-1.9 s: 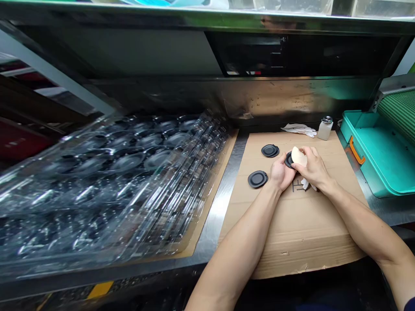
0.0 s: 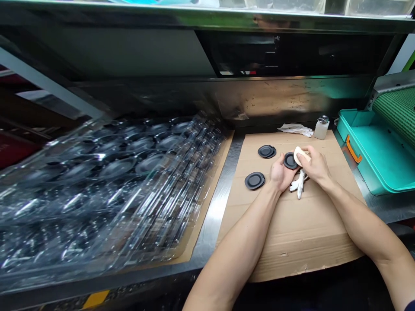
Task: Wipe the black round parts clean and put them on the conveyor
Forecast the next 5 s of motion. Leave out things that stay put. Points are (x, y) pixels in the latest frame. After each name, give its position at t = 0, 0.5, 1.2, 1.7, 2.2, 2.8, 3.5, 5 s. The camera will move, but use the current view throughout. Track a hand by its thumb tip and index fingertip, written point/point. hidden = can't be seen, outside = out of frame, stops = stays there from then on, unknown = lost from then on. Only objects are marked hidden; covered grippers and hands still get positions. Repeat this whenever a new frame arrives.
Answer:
black round plastic cap: (291, 161) (294, 162) (292, 163) (290, 164) (288, 163) (283, 159) (283, 159) hidden
cream sponge pad: (300, 155) (303, 165) (293, 167) (296, 160) (310, 154) (319, 155) (316, 152) (316, 149)
small white rag: (299, 184) (299, 184) (299, 184) (299, 184) (299, 184) (297, 167) (305, 181) (305, 181)
left hand: (284, 154)/(295, 152) (288, 154)/(298, 154) (282, 151)/(299, 154) (284, 155)/(294, 153) (279, 154)/(292, 152) (277, 152)/(285, 148) (275, 152)/(284, 150) (296, 165)/(295, 165)
right hand: (298, 155)/(299, 151) (301, 164)/(299, 164) (292, 163)/(288, 161) (299, 157)/(298, 154) (311, 150)/(311, 148) (299, 168)/(298, 167) (310, 155)/(315, 153) (313, 154)/(316, 147)

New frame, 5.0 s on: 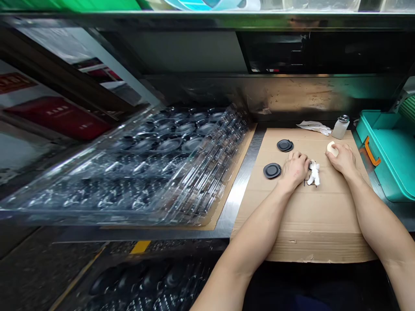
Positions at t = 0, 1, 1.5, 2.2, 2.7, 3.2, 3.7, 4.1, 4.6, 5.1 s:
black round plastic cap: hidden (276, 167) (265, 175) stops
black round plastic cap: hidden outside outside (313, 146) (301, 152) (301, 155) (301, 153) (306, 155) (307, 155) (304, 160)
cream sponge pad: (332, 148) (333, 149) (331, 151) (331, 150) (299, 155) (305, 149) (312, 154) (308, 158) (310, 164) (306, 154)
left hand: (310, 160)/(310, 161) (282, 173)/(279, 163) (365, 141)/(360, 128) (317, 138)/(316, 140) (293, 144)/(305, 145) (298, 145)/(305, 145) (295, 143)/(305, 144) (303, 144)/(313, 146) (304, 147)/(313, 149) (303, 149)/(311, 149)
right hand: (328, 152)/(332, 146) (327, 152)/(331, 148) (326, 156)/(324, 153) (327, 156)/(326, 153) (299, 163)/(296, 157) (303, 158)/(301, 154) (309, 161)/(311, 147) (308, 155)/(307, 153) (311, 160)/(309, 160) (310, 155)/(309, 151)

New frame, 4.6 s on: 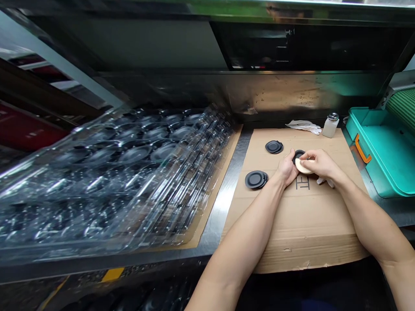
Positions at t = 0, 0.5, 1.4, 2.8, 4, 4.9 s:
cream sponge pad: (302, 165) (298, 155) (312, 163) (307, 153) (334, 157) (334, 157)
small white rag: (325, 181) (325, 181) (325, 181) (325, 181) (304, 163) (303, 152)
left hand: (295, 148)/(305, 150) (294, 150)/(302, 149) (298, 145)/(305, 151) (297, 150)/(307, 151) (296, 146)/(303, 151) (304, 148)/(310, 154)
right hand: (303, 161)/(301, 161) (302, 155)/(301, 151) (311, 161)/(309, 160) (306, 150)/(307, 150) (302, 157)/(299, 156) (308, 153)/(305, 153)

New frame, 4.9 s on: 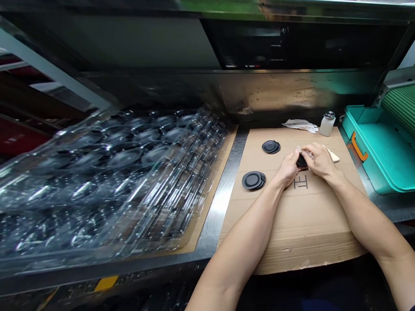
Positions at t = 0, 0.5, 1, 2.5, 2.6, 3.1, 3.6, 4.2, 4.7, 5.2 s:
black round plastic cap: (302, 161) (298, 158) (301, 158) (299, 158) (297, 160) (299, 158) (295, 155) (295, 154) (297, 152) (308, 155)
cream sponge pad: (333, 156) (333, 156) (333, 156) (333, 156) (333, 156) (333, 156) (325, 152) (295, 156) (319, 147) (318, 147)
small white rag: (300, 151) (307, 170) (308, 159) (300, 153) (298, 150) (307, 169) (325, 169) stops
left hand: (300, 147)/(307, 153) (297, 146)/(301, 152) (298, 147)/(302, 153) (294, 148)/(300, 152) (294, 147)/(300, 153) (295, 147)/(300, 155) (287, 145)/(295, 149) (287, 149)/(293, 149) (287, 146)/(300, 143) (318, 163)/(298, 134)
right hand: (304, 152)/(302, 153) (304, 157)/(302, 156) (305, 157)/(302, 157) (302, 154)/(300, 155) (299, 156)/(295, 157) (305, 156)/(304, 157) (319, 156)/(322, 148) (295, 160)/(291, 153) (317, 150)/(317, 146) (317, 150)/(317, 145)

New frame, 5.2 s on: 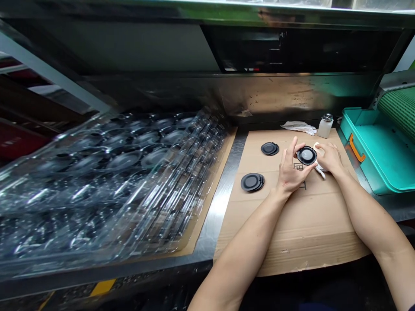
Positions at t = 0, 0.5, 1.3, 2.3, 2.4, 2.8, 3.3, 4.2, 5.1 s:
black round plastic cap: (307, 155) (304, 174) (301, 166) (297, 160) (297, 160) (298, 161) (299, 160) (299, 161) (273, 148)
small white rag: (320, 171) (320, 171) (320, 171) (305, 162) (304, 161) (301, 163) hidden hidden (321, 175)
left hand: (317, 164)/(296, 135) (306, 161)/(303, 163) (307, 173)/(301, 153) (298, 166)/(299, 146) (298, 167)/(300, 148) (300, 166)/(299, 150) (300, 166)/(300, 149) (300, 167)/(299, 151) (280, 150)/(269, 142)
right hand: (316, 151)/(316, 146) (315, 152)/(316, 147) (315, 152)/(316, 147) (306, 162)/(304, 162) (307, 162)/(302, 159) (307, 162)/(303, 162) (306, 163)/(305, 166) (308, 158)/(305, 159) (317, 149)/(318, 151)

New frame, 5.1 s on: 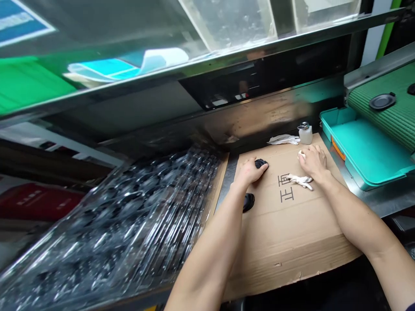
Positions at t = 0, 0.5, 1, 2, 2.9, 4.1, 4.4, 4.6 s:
black round plastic cap: (383, 101) (383, 101) (355, 120) hidden (276, 168) (279, 171) (281, 170) (282, 169)
cream sponge pad: (302, 155) (301, 157) (293, 160) (275, 166) (284, 167) (281, 164) (283, 159) (286, 157)
left hand: (266, 164)/(257, 159) (327, 124)/(321, 108) (352, 114)/(347, 117) (270, 160)/(279, 155) (273, 159)/(281, 157) (274, 161)/(283, 159) stops

